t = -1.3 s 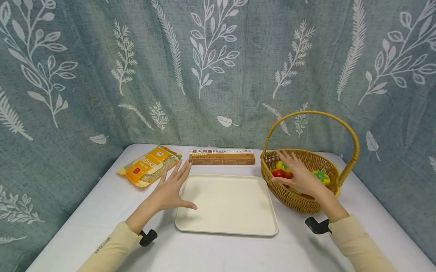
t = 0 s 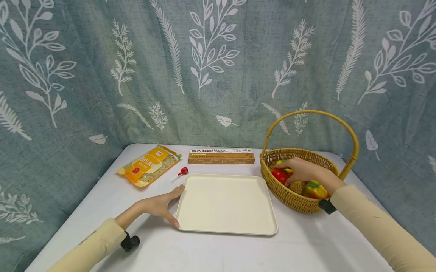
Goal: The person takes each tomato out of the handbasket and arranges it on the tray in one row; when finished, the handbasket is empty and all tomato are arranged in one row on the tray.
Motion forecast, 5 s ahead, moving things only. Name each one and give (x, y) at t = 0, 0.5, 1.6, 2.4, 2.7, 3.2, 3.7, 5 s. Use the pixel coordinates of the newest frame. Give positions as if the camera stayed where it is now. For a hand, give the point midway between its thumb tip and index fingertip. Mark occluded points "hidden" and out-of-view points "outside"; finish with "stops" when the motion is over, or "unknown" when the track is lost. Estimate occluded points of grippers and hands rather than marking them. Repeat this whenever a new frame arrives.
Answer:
red and yellow tomato: (280, 177) (281, 176) (286, 167) (267, 165) (254, 167) (235, 171) (216, 180) (208, 190)
right hand: (281, 175) (282, 174) (290, 162) (273, 162) (262, 163) (243, 167) (223, 175) (211, 182)

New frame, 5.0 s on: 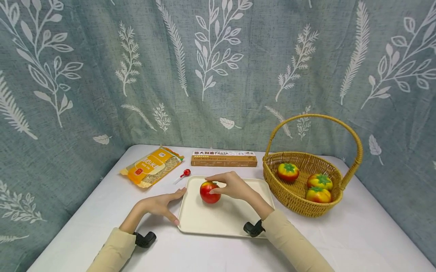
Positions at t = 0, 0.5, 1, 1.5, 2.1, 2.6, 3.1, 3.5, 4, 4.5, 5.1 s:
red and yellow tomato: (211, 193) (210, 195) (212, 200) (206, 194) (199, 194) stops
right hand: (214, 184) (212, 187) (217, 195) (212, 190) (204, 189) (205, 189) (218, 186) (229, 184) (245, 179) (266, 169) (278, 161)

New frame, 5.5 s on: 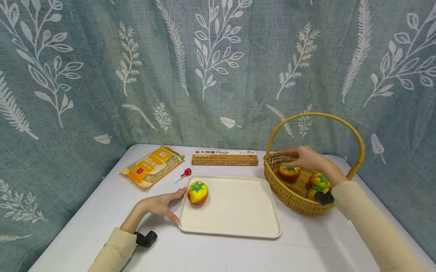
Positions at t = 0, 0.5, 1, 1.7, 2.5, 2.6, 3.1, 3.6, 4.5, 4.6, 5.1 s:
red and yellow tomato: (290, 172) (290, 171) (289, 171) (289, 168) (289, 161) (289, 161) (289, 160) (279, 165) (242, 171) (239, 173) (225, 183)
right hand: (282, 159) (288, 162) (290, 166) (290, 164) (291, 157) (292, 157) (292, 157) (282, 162) (248, 169) (245, 170) (230, 180)

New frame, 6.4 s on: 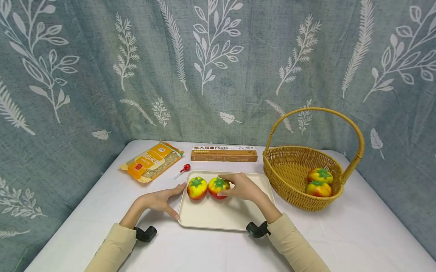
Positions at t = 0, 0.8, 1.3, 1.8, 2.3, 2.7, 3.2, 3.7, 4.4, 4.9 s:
right hand: (224, 183) (231, 175) (244, 168) (265, 163) (286, 161) (299, 160) (310, 169) (315, 181) (320, 187) (319, 187)

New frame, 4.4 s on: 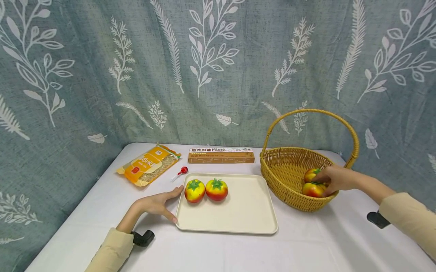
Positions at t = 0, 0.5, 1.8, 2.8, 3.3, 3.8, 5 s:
red and yellow tomato: (315, 190) (313, 190) (295, 167) (266, 172) (250, 183) (239, 192) (239, 194)
right hand: (316, 187) (315, 187) (299, 166) (272, 172) (256, 182) (245, 189) (244, 190)

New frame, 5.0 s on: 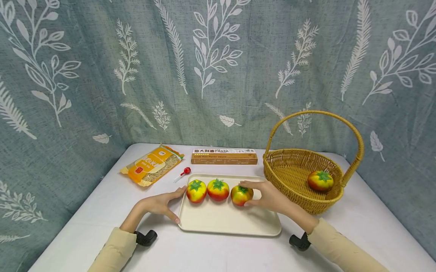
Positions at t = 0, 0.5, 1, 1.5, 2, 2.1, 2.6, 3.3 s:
right hand: (246, 192) (246, 190) (257, 182) (272, 172) (290, 169) (293, 169) (306, 167) (307, 172)

